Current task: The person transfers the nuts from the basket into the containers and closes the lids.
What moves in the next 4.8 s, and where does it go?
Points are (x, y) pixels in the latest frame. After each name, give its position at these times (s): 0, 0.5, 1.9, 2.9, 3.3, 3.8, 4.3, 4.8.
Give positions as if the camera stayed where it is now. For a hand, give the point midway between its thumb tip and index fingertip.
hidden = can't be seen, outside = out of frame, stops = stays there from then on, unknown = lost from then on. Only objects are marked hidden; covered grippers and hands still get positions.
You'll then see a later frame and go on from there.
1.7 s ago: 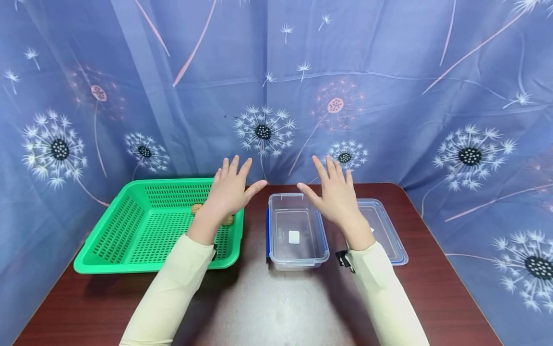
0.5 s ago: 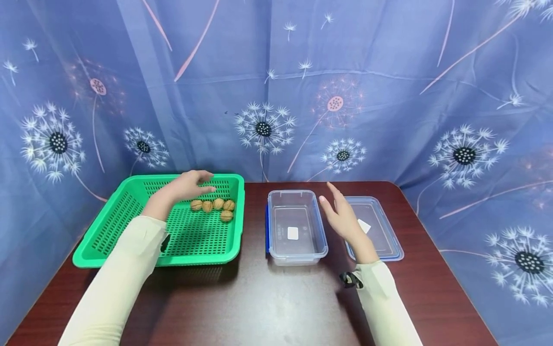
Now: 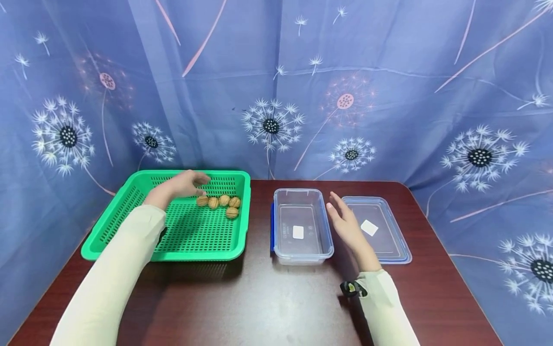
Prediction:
brown walnut: (202, 201) (202, 201) (202, 203) (204, 185) (211, 170) (226, 157) (261, 169) (303, 203)
left hand: (211, 188) (204, 194) (205, 204) (206, 185) (212, 170) (227, 158) (262, 172) (304, 204)
right hand: (332, 198) (333, 204) (328, 212) unknown

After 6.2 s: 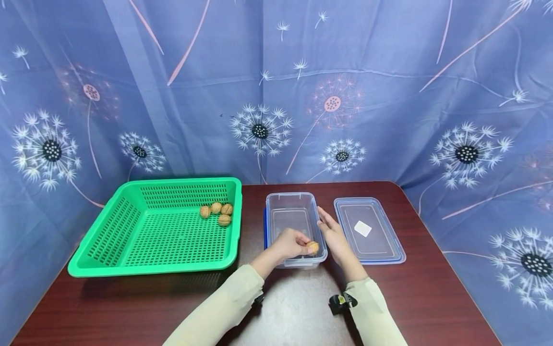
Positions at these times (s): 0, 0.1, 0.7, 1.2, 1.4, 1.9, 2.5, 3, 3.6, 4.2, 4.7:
left hand: (315, 249) (315, 251) (315, 252) (311, 234) (308, 224) (291, 200) (251, 162) (225, 169) (205, 187) (210, 207) (211, 213)

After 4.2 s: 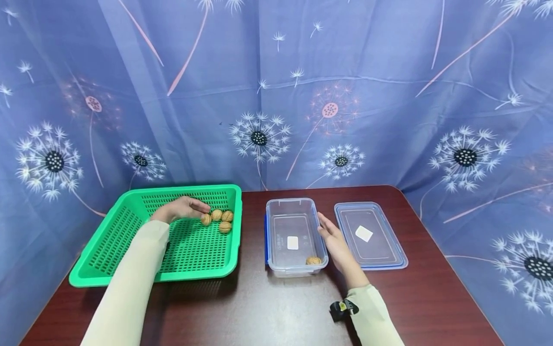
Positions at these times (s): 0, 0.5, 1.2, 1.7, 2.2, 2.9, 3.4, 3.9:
brown walnut: (206, 219) (206, 221) (202, 212) (206, 207) (213, 192) (239, 190) (292, 222) (307, 235)
left hand: (210, 213) (211, 220) (205, 210) (209, 204) (215, 188) (239, 187) (292, 220) (308, 233)

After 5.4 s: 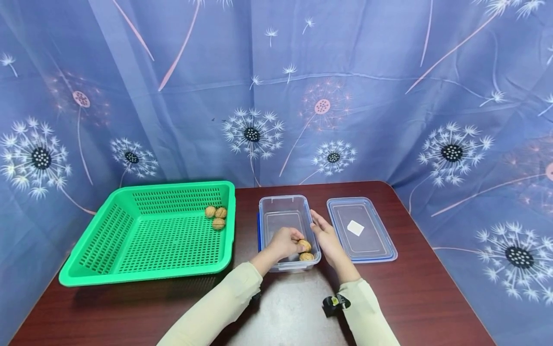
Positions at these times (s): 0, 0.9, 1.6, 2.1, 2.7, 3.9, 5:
brown walnut: (210, 211) (210, 211) (210, 211) (210, 211) (210, 211) (209, 211) (210, 187)
left hand: (308, 246) (297, 210) (232, 176) (214, 180) (213, 201) (213, 210) (213, 186)

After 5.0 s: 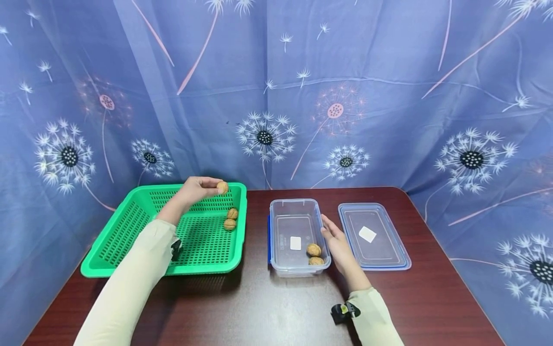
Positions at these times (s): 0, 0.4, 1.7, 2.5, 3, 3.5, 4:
brown walnut: (222, 187) (230, 183) (296, 222) (304, 231) (310, 233) (311, 235) (312, 238)
left hand: (226, 187) (234, 181) (299, 222) (308, 232) (313, 234) stops

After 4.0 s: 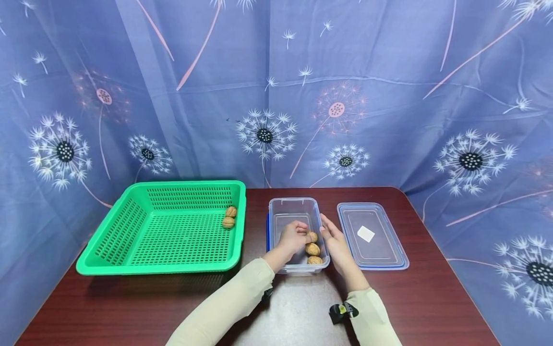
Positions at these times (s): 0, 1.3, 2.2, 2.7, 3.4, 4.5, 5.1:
brown walnut: (231, 211) (231, 211) (231, 211) (231, 211) (231, 211) (230, 208) (226, 198)
left hand: (314, 234) (289, 166) (232, 173) (227, 193) (230, 207) (232, 206) (228, 196)

